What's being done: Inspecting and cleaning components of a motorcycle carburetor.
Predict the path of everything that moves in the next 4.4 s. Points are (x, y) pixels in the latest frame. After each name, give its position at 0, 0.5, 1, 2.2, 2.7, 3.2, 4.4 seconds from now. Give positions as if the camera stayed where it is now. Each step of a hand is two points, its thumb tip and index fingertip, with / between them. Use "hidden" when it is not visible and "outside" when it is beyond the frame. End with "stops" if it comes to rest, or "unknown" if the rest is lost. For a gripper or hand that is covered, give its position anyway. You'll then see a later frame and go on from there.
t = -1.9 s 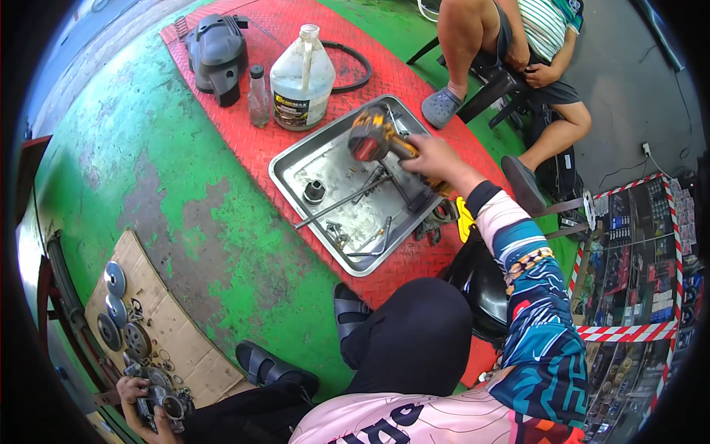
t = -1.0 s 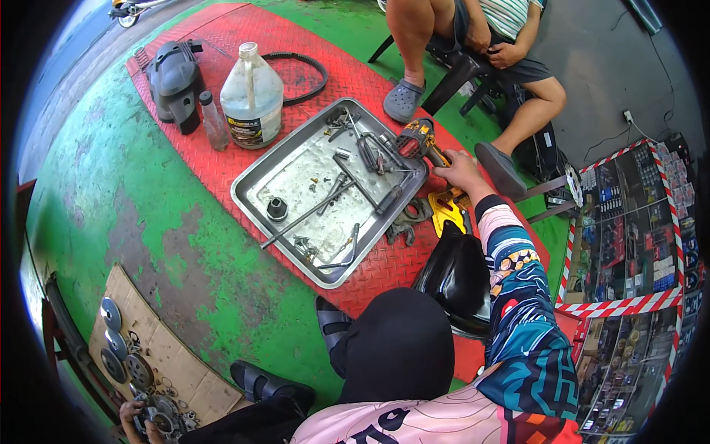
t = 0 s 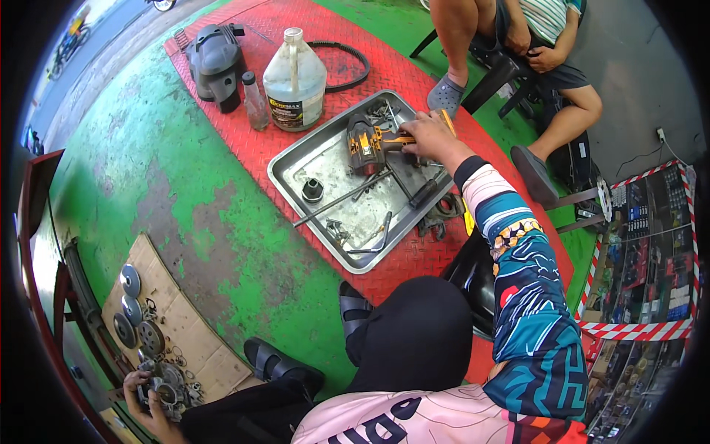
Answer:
yellow and black cordless impact wrench: (388, 142) (403, 169) stops
metal carburetor body: (164, 393) (171, 393) (179, 415) (220, 438) (247, 433) (248, 441) (246, 441)
black-handled screwdriver: (425, 191) hidden hidden (277, 252) hidden hidden hidden
small black valve plunger: hidden hidden hidden hidden (236, 429) (236, 429) (262, 364)
left hand: (151, 388)/(144, 377) (160, 397)/(151, 383) (166, 421)/(157, 408) (252, 441)/(187, 432) (280, 398)/(217, 412) (312, 393)/(227, 390) (261, 368)/(256, 361)
right hand: (411, 151)/(407, 133) (421, 189)/(426, 178) (426, 190)/(430, 175) (287, 243)/(288, 238) (277, 230)/(283, 237) (301, 443)/(213, 319) (346, 434)/(218, 379)

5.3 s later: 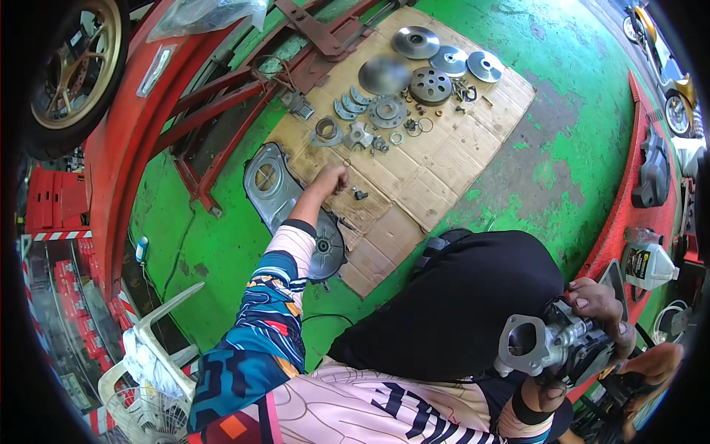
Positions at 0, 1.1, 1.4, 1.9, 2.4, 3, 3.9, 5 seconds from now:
metal carburetor body: (555, 343) (504, 320) (533, 342) stops
black idle control valve: (359, 194) (564, 384) (598, 353) (618, 310) (613, 279) (622, 280) (640, 311) (652, 325)
small black valve plunger: hidden hidden hidden hidden hidden (579, 217) (636, 265) (631, 271)
left hand: (352, 174)/(351, 180) (526, 325)/(546, 270) (545, 294)/(564, 246) (549, 264)/(568, 206) (547, 248)/(565, 192) (549, 238)/(559, 182) (572, 265)/(595, 211) (573, 268)/(616, 234)
right hand: (542, 412)/(622, 326) (507, 338)/(535, 322) (569, 334)/(594, 293) (544, 241)/(550, 192) (519, 193)/(534, 156) (574, 217)/(579, 194) (617, 261)/(631, 254) (609, 268)/(629, 256)

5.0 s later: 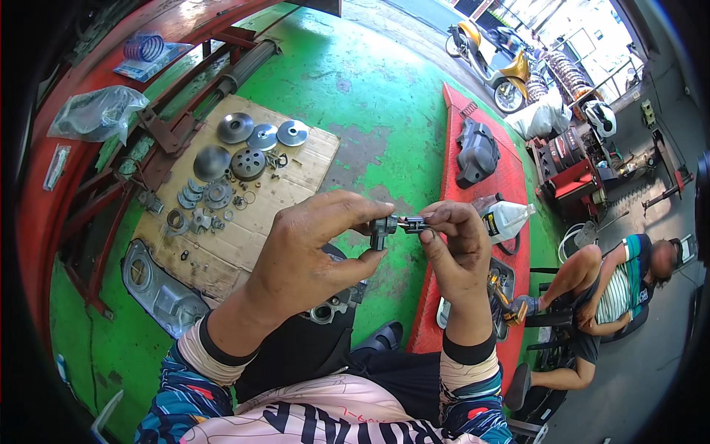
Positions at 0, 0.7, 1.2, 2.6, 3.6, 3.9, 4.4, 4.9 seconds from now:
black idle control valve: (380, 230) (381, 231) (382, 232) hidden (370, 231) stops
small black valve plunger: (414, 224) (416, 231) (417, 231) (410, 232) (395, 229) stops
right hand: (420, 237)/(434, 220) (430, 230)/(427, 234) (436, 238)/(425, 236) (435, 242)/(428, 233) (422, 236)/(416, 234) (400, 237)/(405, 235) (400, 239)/(404, 231) (399, 241)/(408, 228)

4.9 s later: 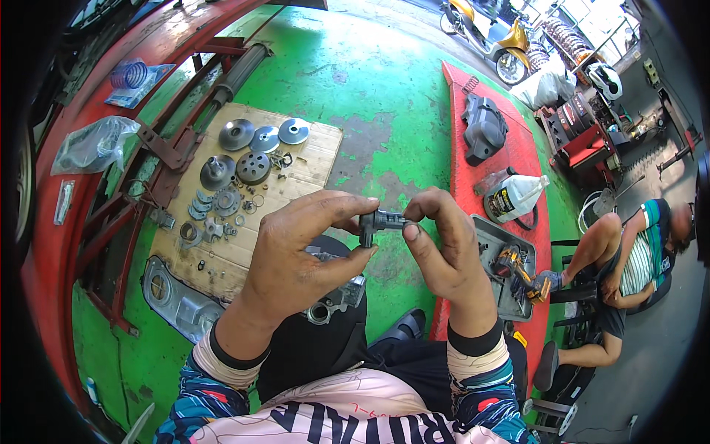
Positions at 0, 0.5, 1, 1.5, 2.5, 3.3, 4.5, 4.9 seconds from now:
right hand: (406, 231)/(415, 216) (408, 226)/(413, 218) (410, 232)/(418, 215) (411, 230)/(419, 208) (409, 225)/(413, 214) (411, 228)/(418, 206) (385, 273)/(400, 210) (415, 208)/(403, 214)

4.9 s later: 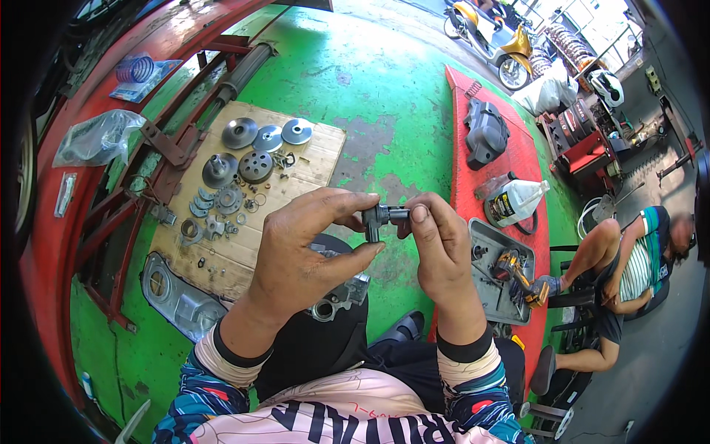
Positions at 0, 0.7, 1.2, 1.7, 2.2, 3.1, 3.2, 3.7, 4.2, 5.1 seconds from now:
metal carburetor body: (337, 293) (337, 293) (337, 293) (337, 293) (337, 293) (340, 270) (337, 270) (336, 282) stops
black idle control valve: (374, 220) (374, 220) (374, 220) (373, 220) (371, 219) (327, 190) (324, 191) (324, 198) stops
small black valve plunger: (399, 214) (399, 213) (399, 213) (398, 214) (397, 212) (342, 171) (338, 172) (337, 176) (338, 176) (344, 177)
right hand: (417, 209)/(404, 216) (415, 213)/(407, 212) (416, 215)/(410, 212) (411, 217)/(407, 218) (416, 216)/(408, 211) (296, 276)/(340, 200) (296, 272)/(339, 200) (323, 248)/(345, 207) (343, 229)/(356, 195) (371, 168)/(350, 164)

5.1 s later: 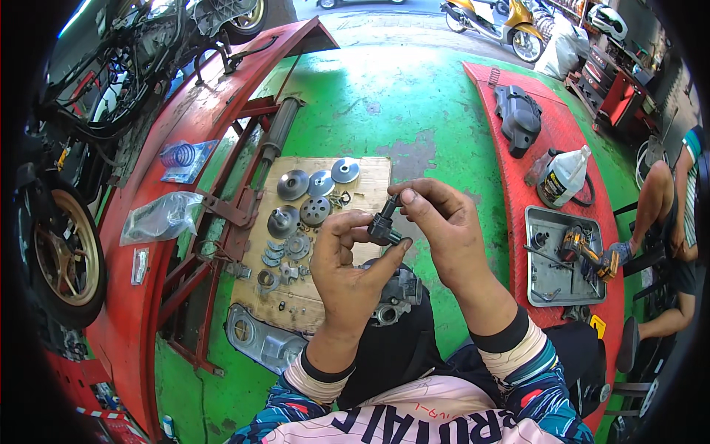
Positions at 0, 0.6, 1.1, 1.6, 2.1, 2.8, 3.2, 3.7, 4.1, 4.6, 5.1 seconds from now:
metal carburetor body: (395, 294) (395, 294) (404, 305) (451, 280) (478, 281) (415, 288) (403, 286) (393, 289) (389, 289) stops
black idle control valve: (382, 230) (390, 226) (421, 228) (489, 186) (524, 195) (464, 233) (431, 235) (403, 242) (390, 247) stops
small black valve plunger: (390, 206) (400, 205) (430, 208) (500, 164) (535, 171) (471, 199) (434, 214) (398, 225) (384, 232) stops
thin rubber O-ring: hidden hidden hidden (274, 310) hidden hidden hidden (374, 212) (369, 206) (378, 238) hidden
left hand: (407, 247)/(370, 217) (411, 241)/(377, 217) (425, 244)/(401, 220) (378, 238)/(354, 225) (313, 304)/(311, 301) (313, 290)/(308, 288) (332, 236)/(327, 228) (365, 222)/(361, 209) (354, 225)/(357, 210) (361, 249)/(365, 233) (359, 254)/(360, 229)
right hand: (410, 193)/(393, 193) (389, 251)/(398, 224) (426, 239)/(420, 231) (498, 200)/(491, 187) (530, 211)/(521, 195) (461, 247)/(468, 215) (431, 249)/(439, 225) (412, 256)/(415, 234) (399, 264)/(402, 242) (393, 262)/(398, 241) (393, 261)/(399, 239)

